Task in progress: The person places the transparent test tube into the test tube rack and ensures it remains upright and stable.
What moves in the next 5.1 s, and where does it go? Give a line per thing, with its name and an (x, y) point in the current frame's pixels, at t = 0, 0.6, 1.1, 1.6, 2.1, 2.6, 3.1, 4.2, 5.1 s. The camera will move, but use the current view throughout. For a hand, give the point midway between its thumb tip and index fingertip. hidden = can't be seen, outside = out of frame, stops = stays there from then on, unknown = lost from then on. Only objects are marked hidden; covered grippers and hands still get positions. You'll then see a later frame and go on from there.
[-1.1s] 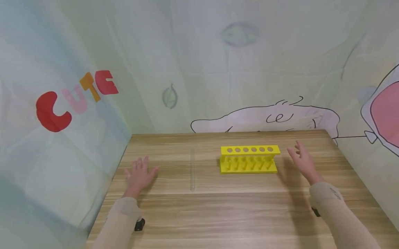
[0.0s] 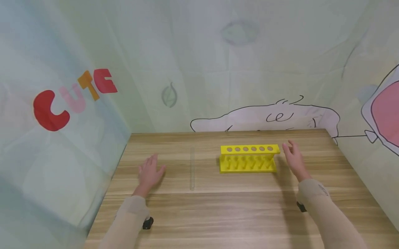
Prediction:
left hand: (154, 159) (160, 158) (164, 158) (168, 159) (171, 158) (173, 158) (176, 158) (181, 157) (183, 157)
right hand: (278, 140) (273, 140) (270, 141) (268, 142) (265, 143) stops

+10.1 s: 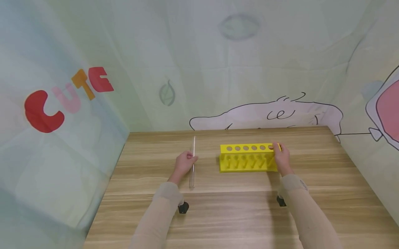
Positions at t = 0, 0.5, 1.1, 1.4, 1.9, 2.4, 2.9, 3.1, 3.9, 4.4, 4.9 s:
transparent test tube: (193, 162) (195, 161) (196, 160) (196, 161) (198, 160) (199, 159) (199, 159) (199, 159) (201, 156) stops
left hand: (188, 156) (191, 155) (191, 154) (192, 154) (194, 153) (195, 153) (194, 153) (195, 152) (195, 148) stops

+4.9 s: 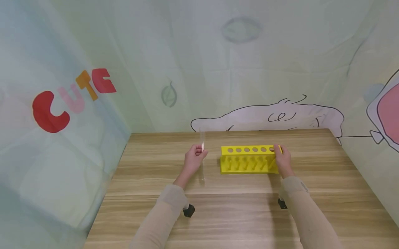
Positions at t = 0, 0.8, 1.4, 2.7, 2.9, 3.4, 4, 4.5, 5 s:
transparent test tube: (203, 156) (205, 154) (207, 151) (210, 148) (210, 148) (211, 146) (215, 144) (218, 141) (218, 140)
left hand: (198, 149) (201, 148) (203, 146) (205, 145) (205, 145) (206, 143) (209, 141) (212, 139) (213, 137)

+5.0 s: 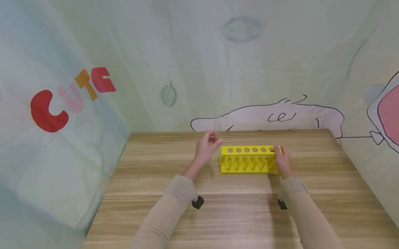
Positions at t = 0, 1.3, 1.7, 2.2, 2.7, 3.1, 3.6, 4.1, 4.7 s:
transparent test tube: (218, 140) (219, 136) (220, 134) (221, 132) (221, 132) (222, 131) (223, 130) stops
left hand: (213, 137) (214, 132) (214, 131) (215, 129) (216, 128) (216, 128) (217, 126) stops

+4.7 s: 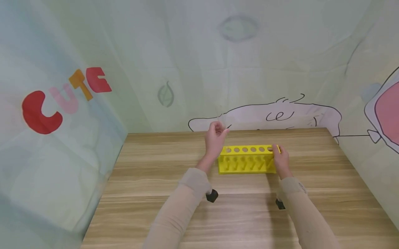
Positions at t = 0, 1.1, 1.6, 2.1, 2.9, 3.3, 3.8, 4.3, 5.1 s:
transparent test tube: (224, 129) (224, 129) (225, 129) (226, 131) (227, 134) (227, 135) (228, 136) stops
left hand: (218, 127) (220, 127) (220, 128) (221, 129) (222, 131) (223, 131) (223, 133) stops

